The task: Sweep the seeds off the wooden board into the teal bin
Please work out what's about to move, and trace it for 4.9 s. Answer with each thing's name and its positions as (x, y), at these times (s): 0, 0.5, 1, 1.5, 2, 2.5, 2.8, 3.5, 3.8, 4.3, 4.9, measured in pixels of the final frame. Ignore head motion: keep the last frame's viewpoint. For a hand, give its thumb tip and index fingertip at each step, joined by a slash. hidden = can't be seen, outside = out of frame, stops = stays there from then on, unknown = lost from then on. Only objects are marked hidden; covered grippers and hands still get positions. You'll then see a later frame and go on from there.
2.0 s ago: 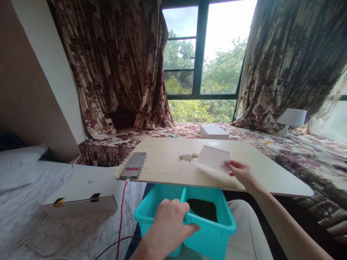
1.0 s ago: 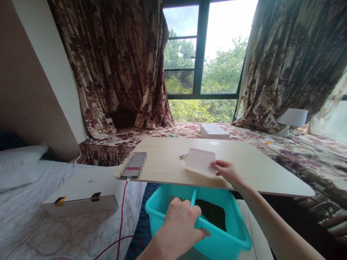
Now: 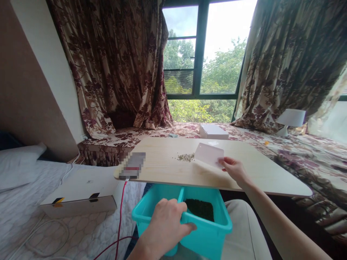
teal two-compartment plastic bin: (183, 215) (173, 213) (172, 212) stops
white plastic scraper: (209, 156) (203, 158) (209, 157) (208, 160) (206, 162) (206, 161) (207, 160) (207, 165) (205, 164) (205, 164) (207, 162)
left hand: (193, 225)/(184, 219) (181, 218)/(175, 218) (180, 217)/(173, 217) (180, 215)/(172, 217) stops
right hand: (218, 159)/(216, 159) (212, 160)/(210, 160) (217, 159)/(215, 159) (218, 163)/(216, 163) (216, 163)/(214, 164) (217, 163)/(214, 163) (217, 162)/(215, 163) (217, 167)/(215, 167) (216, 166)/(214, 167) (217, 167)/(213, 167) (218, 164)/(214, 164)

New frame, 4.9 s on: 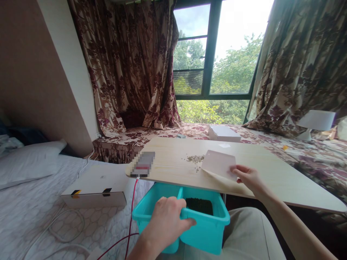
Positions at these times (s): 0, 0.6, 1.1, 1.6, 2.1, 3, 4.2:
white plastic scraper: (219, 165) (215, 164) (212, 172) (217, 162) (218, 162) (212, 163) (215, 162)
right hand: (231, 168)/(227, 168) (227, 168)/(224, 168) (225, 173)/(222, 174) (229, 166)/(226, 166) (229, 166)/(226, 166) (222, 167)/(220, 167) (226, 167)/(224, 167)

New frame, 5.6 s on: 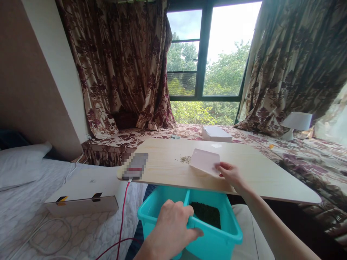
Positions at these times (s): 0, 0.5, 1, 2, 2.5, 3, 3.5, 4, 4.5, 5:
teal two-compartment plastic bin: (190, 219) (196, 220) (197, 220) (182, 218) (179, 217) (181, 218) (183, 218) (182, 217) stops
white plastic scraper: (205, 162) (200, 164) (199, 168) (209, 156) (205, 159) (207, 161) (210, 163) (209, 163) (211, 166) (210, 166)
left hand: (202, 232)/(190, 223) (208, 235)/(196, 225) (208, 231)/(198, 223) (193, 229)/(183, 223) (188, 227)/(180, 222) (191, 228)/(181, 223) (192, 227)/(183, 223) (191, 226)/(182, 223) (192, 224)/(182, 221) (191, 222)/(181, 219)
right hand: (215, 165)/(213, 165) (212, 166)/(210, 166) (210, 172)/(208, 173) (217, 160)/(215, 162) (214, 161)/(212, 163) (217, 163)/(216, 165) (220, 165)/(219, 168) (219, 164)/(217, 166) (222, 166)/(221, 168) (221, 168)/(219, 170)

